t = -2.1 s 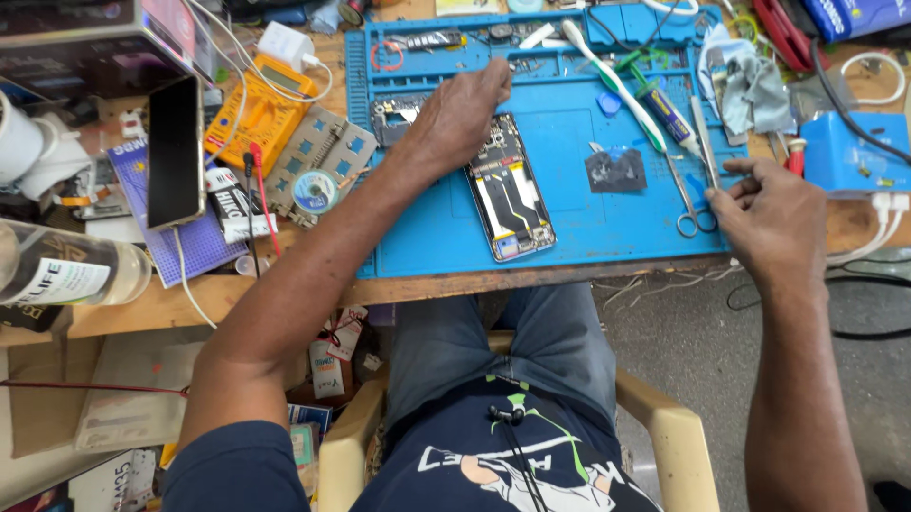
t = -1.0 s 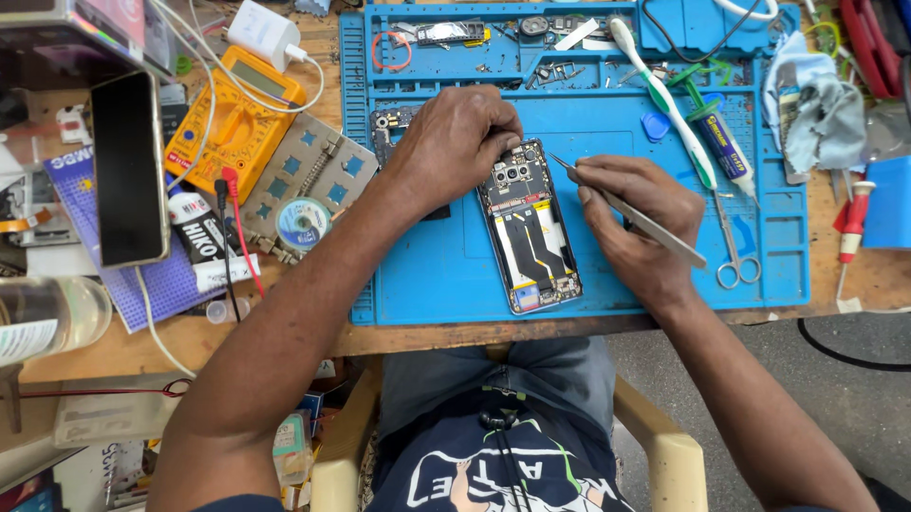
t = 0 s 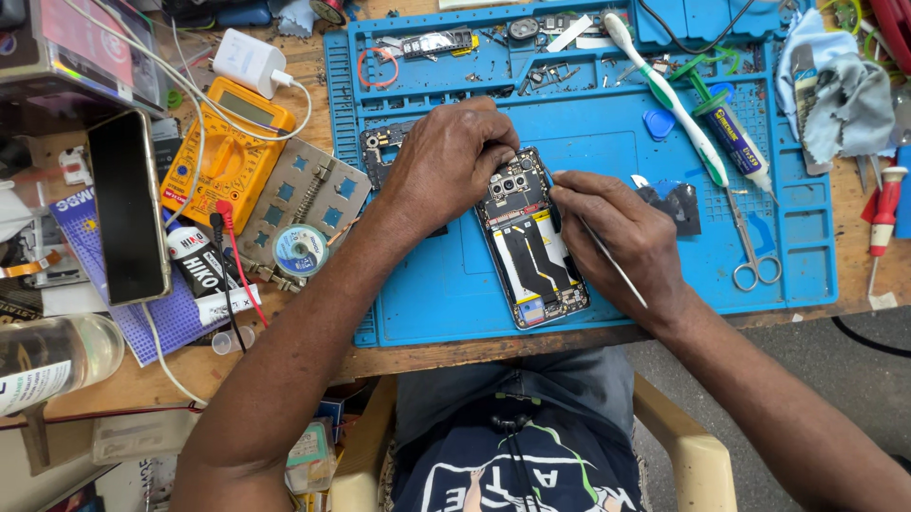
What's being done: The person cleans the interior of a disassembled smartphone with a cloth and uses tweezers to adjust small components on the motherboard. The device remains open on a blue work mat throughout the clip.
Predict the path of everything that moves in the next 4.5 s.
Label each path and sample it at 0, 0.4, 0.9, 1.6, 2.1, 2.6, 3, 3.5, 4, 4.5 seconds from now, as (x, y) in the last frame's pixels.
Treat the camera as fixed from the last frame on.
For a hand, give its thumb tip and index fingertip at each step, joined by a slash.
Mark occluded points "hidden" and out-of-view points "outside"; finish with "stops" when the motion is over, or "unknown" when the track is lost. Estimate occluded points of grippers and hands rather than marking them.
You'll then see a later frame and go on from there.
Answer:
metal tweezers: (598, 243) (612, 230) (610, 220) (634, 191) (631, 186) (641, 184) (639, 185) (635, 186) (636, 180) (641, 178)
right hand: (564, 214)/(556, 189) (567, 200)/(566, 183) (563, 193)/(559, 177) (575, 168)/(569, 156) (573, 168)/(566, 155) (581, 165)/(573, 155) stops

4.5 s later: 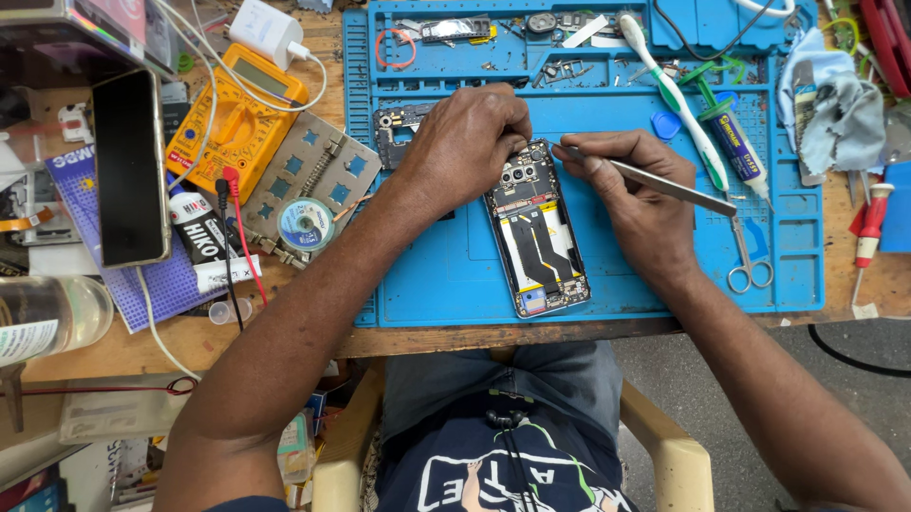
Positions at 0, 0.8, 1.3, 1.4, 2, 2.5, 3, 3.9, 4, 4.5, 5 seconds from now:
metal tweezers: (645, 178) (627, 195) (626, 200) (623, 197) (616, 204) (615, 204) (658, 179) (667, 167) (665, 169) (622, 180) (615, 189)
left hand: (520, 138)/(517, 144) (521, 139)/(518, 145) (521, 138)/(519, 144) (521, 137)/(518, 145) (520, 138)/(517, 143) (520, 135)/(518, 145) (532, 129)/(535, 127) (525, 109)/(528, 117) (529, 99)/(525, 107) (522, 127)/(522, 119) (521, 132)/(523, 130)
right hand: (586, 159)/(577, 148) (574, 169)/(567, 158) (577, 168)/(571, 158) (576, 172)/(568, 160) (573, 174)/(568, 164) (573, 170)/(569, 159) (617, 142)/(615, 136) (631, 126)/(641, 116) (626, 127)/(636, 114) (574, 158)/(566, 143) (573, 163)/(564, 152)

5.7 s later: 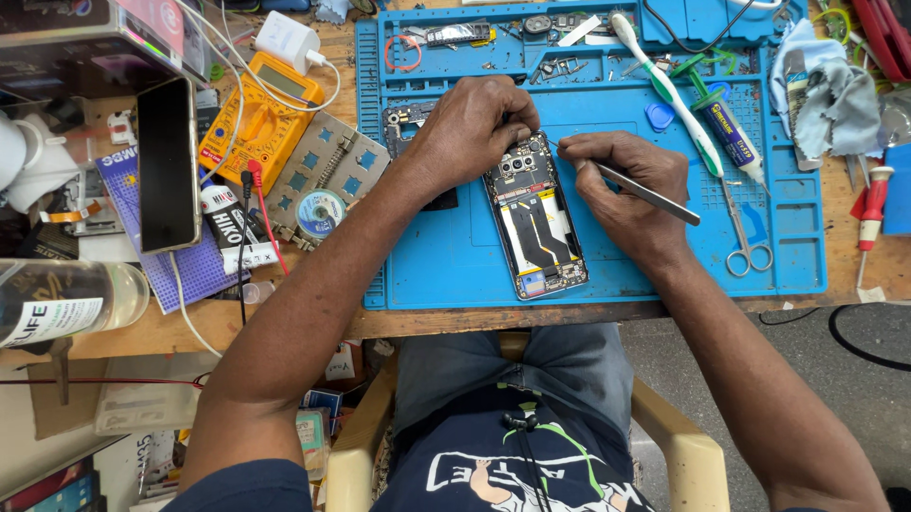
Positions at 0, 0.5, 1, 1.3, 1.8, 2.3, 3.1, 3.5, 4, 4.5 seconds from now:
metal tweezers: (626, 183) (634, 181) (625, 185) (624, 187) (625, 189) (632, 187) (615, 193) (630, 196) (610, 200) (612, 197)

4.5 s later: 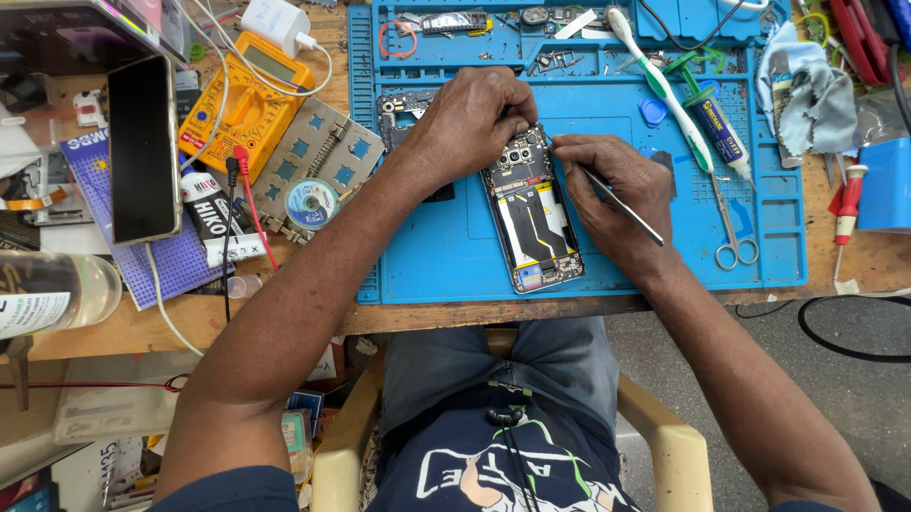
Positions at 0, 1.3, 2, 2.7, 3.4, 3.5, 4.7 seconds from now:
metal tweezers: (605, 192) (599, 178) (619, 167) (640, 169) (635, 161) (637, 167) (627, 191)
left hand: (522, 127)/(522, 127) (523, 122)/(524, 123) (531, 113)/(538, 115) (529, 102)/(528, 107) (517, 95)/(525, 97) (518, 95)/(523, 97) (514, 89)/(506, 100)
right hand: (565, 164)/(560, 153) (559, 159)/(555, 148) (574, 147)/(568, 135) (599, 127)/(605, 116) (596, 123)/(602, 112) (591, 133)/(592, 122) (579, 157)/(580, 150)

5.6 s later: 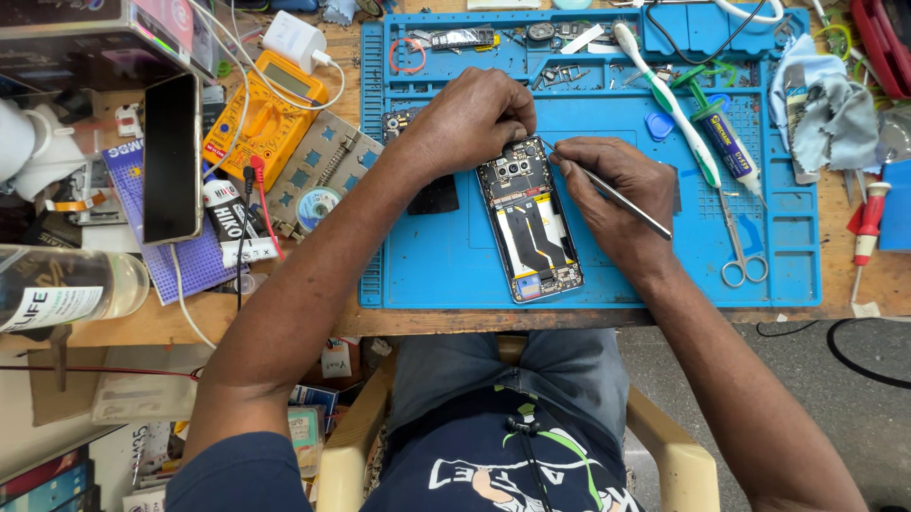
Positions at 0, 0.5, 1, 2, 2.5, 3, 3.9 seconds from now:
metal tweezers: (608, 191) (622, 184) (639, 180) (623, 206) (626, 202) (616, 202) (626, 221)
left hand: (517, 133)/(524, 129) (526, 130)/(532, 126) (530, 120)/(540, 111) (535, 166)/(529, 133) (535, 171)/(531, 137) (532, 170)/(529, 135) (538, 164)/(532, 134)
right hand: (567, 164)/(561, 149) (574, 156)/(570, 139) (596, 144)/(598, 130) (579, 170)/(573, 166) (579, 167)/(571, 160) (576, 170)/(570, 165) (583, 181)/(573, 174)

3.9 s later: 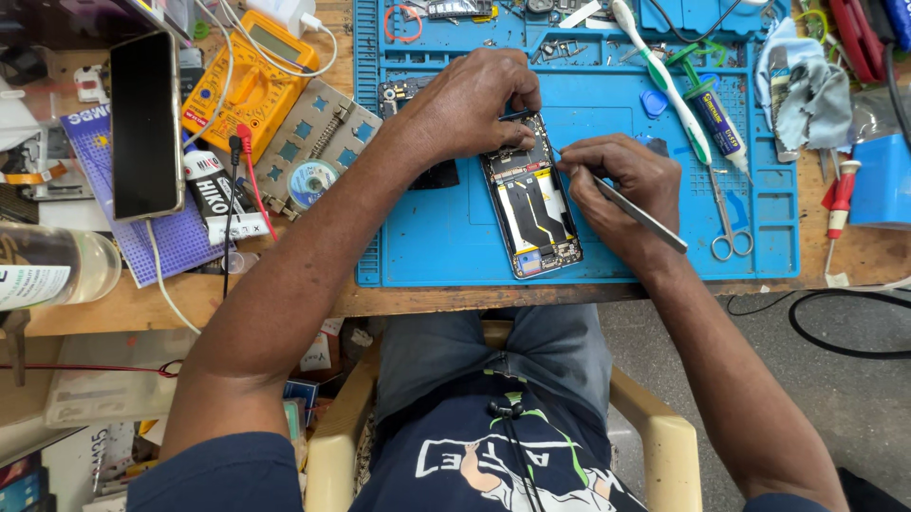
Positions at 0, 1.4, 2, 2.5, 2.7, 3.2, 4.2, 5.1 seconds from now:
metal tweezers: (618, 199) (618, 218) (615, 216) (610, 217) (615, 218) (612, 215) (611, 207) (610, 207)
right hand: (576, 159)/(567, 152) (584, 190)/(580, 168) (580, 184)/(576, 165) (579, 185)/(575, 168) (579, 183)/(574, 162) (578, 180)/(575, 159) (576, 174)/(571, 154) (576, 171)/(571, 151)

